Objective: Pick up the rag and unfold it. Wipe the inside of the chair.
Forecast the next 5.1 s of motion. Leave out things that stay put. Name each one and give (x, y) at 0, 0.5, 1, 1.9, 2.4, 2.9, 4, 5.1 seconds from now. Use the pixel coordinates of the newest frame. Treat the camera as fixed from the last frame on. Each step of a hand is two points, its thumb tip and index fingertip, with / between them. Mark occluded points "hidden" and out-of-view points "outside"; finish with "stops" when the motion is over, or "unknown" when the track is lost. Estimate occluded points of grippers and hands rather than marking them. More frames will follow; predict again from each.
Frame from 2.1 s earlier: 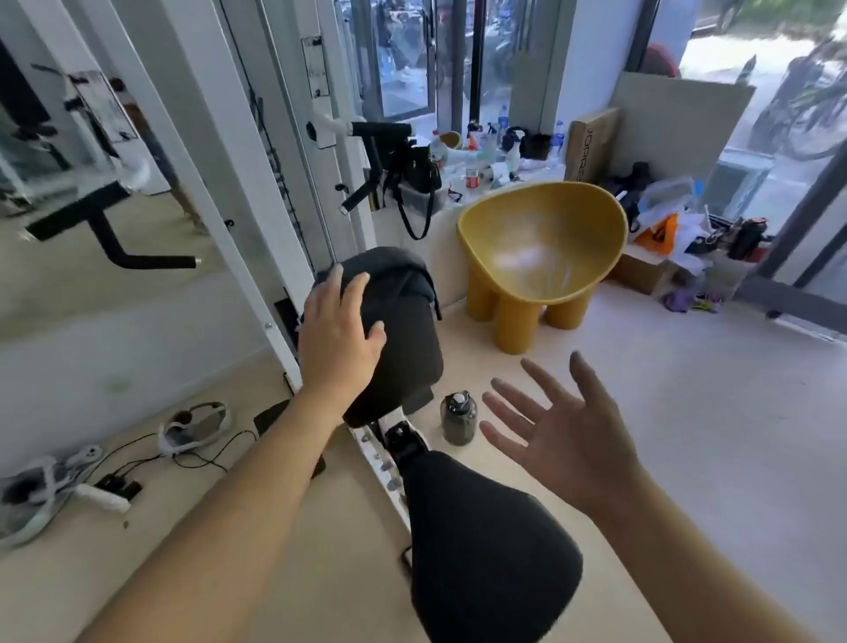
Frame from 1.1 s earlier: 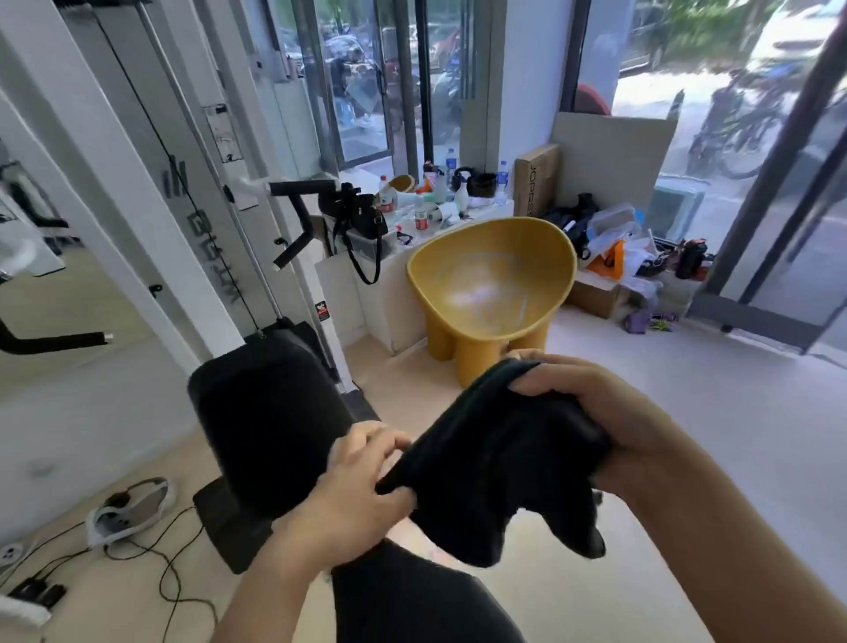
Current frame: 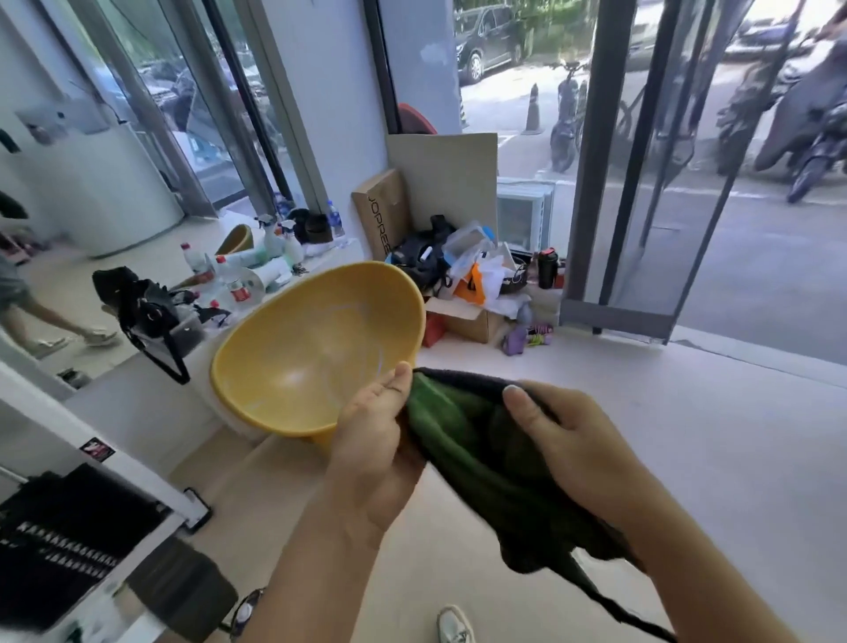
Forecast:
dark grey and green rag: (500, 467) (411, 273) (370, 248) (390, 372) (388, 382) (414, 353) (377, 415) (344, 443)
left hand: (421, 363)/(455, 374) (359, 270)/(375, 286) (376, 230)/(371, 227) (375, 384)/(378, 379) (388, 404)/(379, 396) (358, 442)/(353, 419) (366, 428)/(359, 435) (340, 448)/(339, 455)
right hand: (502, 388)/(487, 411) (421, 183)/(413, 181) (376, 243)/(364, 231) (379, 360)/(378, 362) (373, 375)/(376, 369) (398, 353)/(395, 349) (368, 412)/(362, 407) (331, 446)/(319, 442)

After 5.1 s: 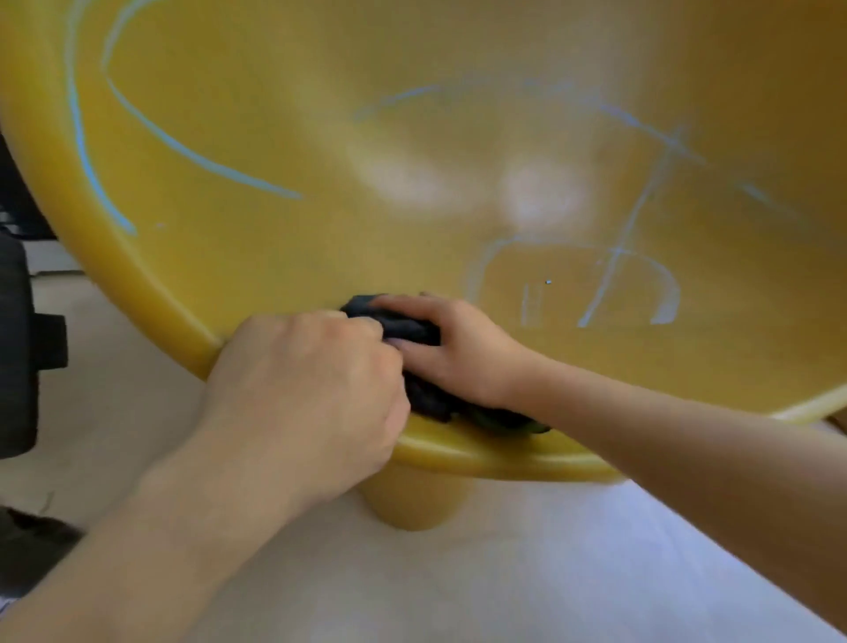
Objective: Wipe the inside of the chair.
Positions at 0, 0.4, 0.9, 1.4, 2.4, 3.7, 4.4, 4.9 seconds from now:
dark grey and green rag: (426, 371) (423, 416) (544, 423) (351, 308) (470, 303) (548, 305) (722, 367) (559, 304)
left hand: (396, 380)/(367, 402) (407, 308)/(410, 308) (566, 349)/(509, 327) (421, 280)/(410, 239) (523, 276)/(515, 250) (587, 272)/(580, 251) (783, 346)/(796, 323) (609, 280)/(601, 248)
right hand: (382, 345)/(364, 305) (356, 341)/(348, 337) (549, 379)/(503, 324) (564, 358)/(526, 345) (676, 329)/(651, 346) (778, 312)/(755, 320) (816, 319)/(796, 321) (734, 306)/(693, 290)

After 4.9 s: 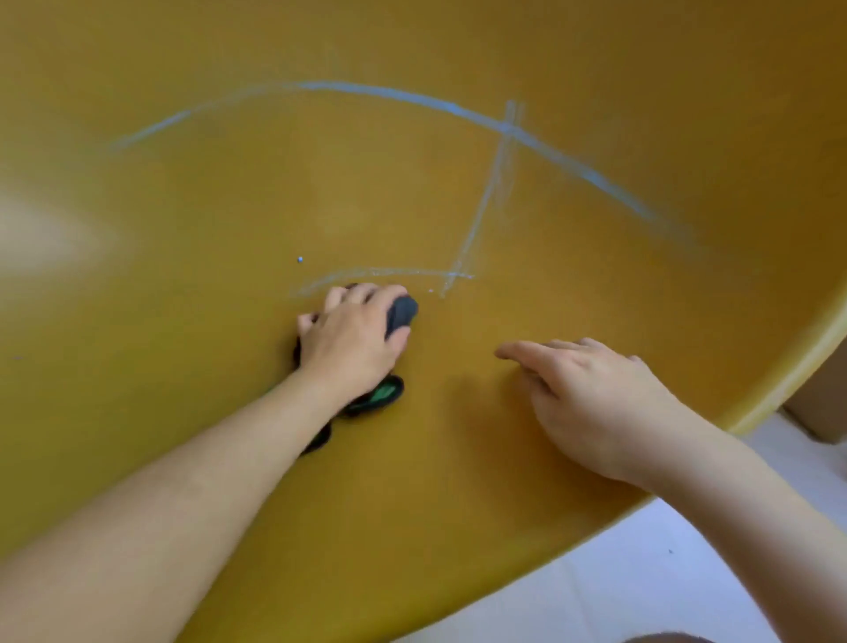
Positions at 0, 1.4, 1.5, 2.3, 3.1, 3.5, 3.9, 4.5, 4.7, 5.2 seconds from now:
dark grey and green rag: (357, 365) (237, 360) (184, 404) outside outside outside outside outside outside outside
left hand: (417, 327)/(411, 285) (99, 328)/(67, 362) outside outside outside outside outside outside outside outside
right hand: (528, 362)/(493, 337) (290, 103)/(261, 60) (227, 277)/(206, 278) outside outside outside outside outside outside outside

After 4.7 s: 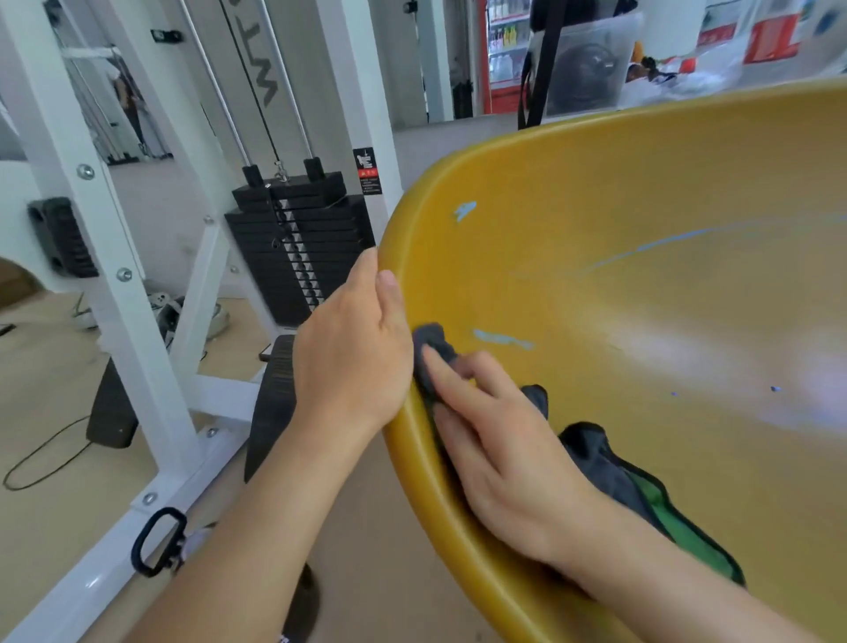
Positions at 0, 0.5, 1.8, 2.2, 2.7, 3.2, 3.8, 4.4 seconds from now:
dark grey and green rag: (589, 471) (594, 502) (663, 486) (706, 540) (794, 623) (627, 459) (532, 203) (625, 293)
left hand: (389, 264)/(402, 270) (397, 268)/(405, 279) (495, 412)/(496, 387) (670, 445)/(599, 440) outside/(791, 512) (663, 446)/(657, 400) (545, 201)/(558, 161) (637, 297)/(641, 256)
right hand: (436, 395)/(406, 336) (474, 372)/(456, 317) (622, 387)/(615, 383) (672, 432)/(627, 410) (793, 458)/(767, 460) (760, 495)/(688, 419) (724, 506)/(683, 456) (743, 488)/(697, 467)

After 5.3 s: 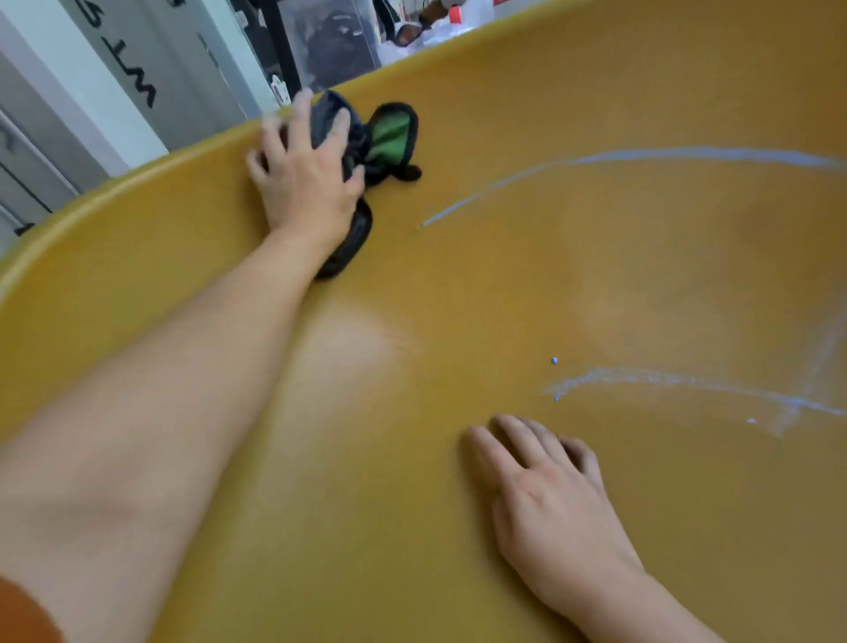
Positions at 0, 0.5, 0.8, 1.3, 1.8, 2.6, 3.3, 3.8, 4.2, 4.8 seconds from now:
dark grey and green rag: (351, 172) (396, 218) (478, 398) (536, 466) outside outside (636, 473) (556, 571) (538, 521) (633, 359)
left hand: (359, 175)/(343, 124) (409, 223)/(398, 184) (506, 380)/(514, 344) (566, 445)/(567, 399) outside outside (380, 351)/(382, 363) (517, 481)/(488, 458) (405, 309)/(420, 342) (549, 342)/(558, 350)
right hand: (519, 494)/(482, 440) (537, 472)/(521, 429) (579, 442)/(569, 432) (800, 473)/(770, 506) outside/(811, 612) outside (802, 419)/(755, 405) outside/(640, 605) (585, 432)/(583, 428) (694, 114)/(620, 29)

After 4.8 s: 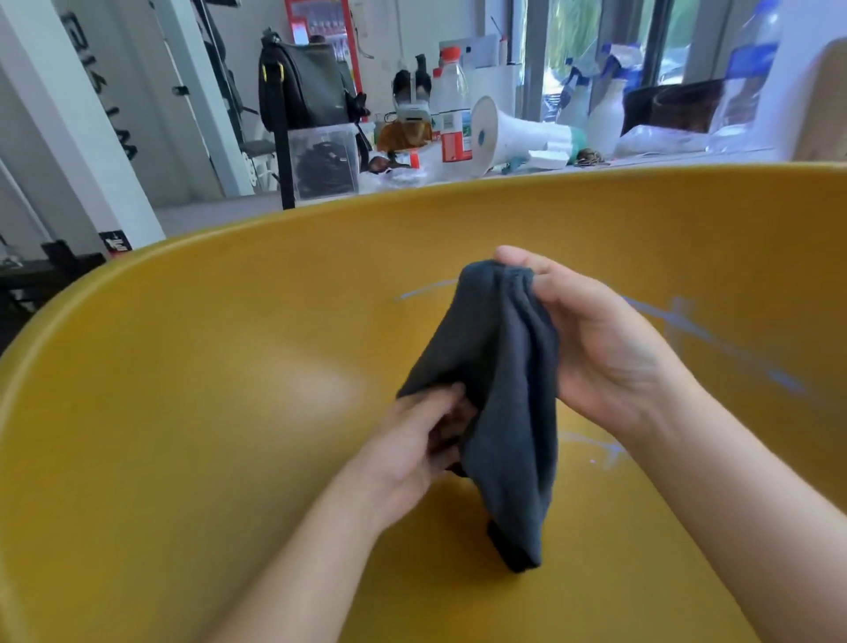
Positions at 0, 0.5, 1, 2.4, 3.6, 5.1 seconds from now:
dark grey and green rag: (500, 391) (493, 425) (439, 451) (407, 342) (382, 397) (444, 368)
left hand: (462, 384)/(468, 392) (385, 362)/(391, 316) (345, 333)/(345, 334) (310, 227)/(298, 195) (302, 220)/(298, 200) (442, 317)/(432, 282)
right hand: (515, 289)/(491, 253) (580, 275)/(550, 227) (547, 308)/(539, 313) (393, 285)/(412, 254) (345, 391)/(328, 360) (436, 333)/(429, 316)

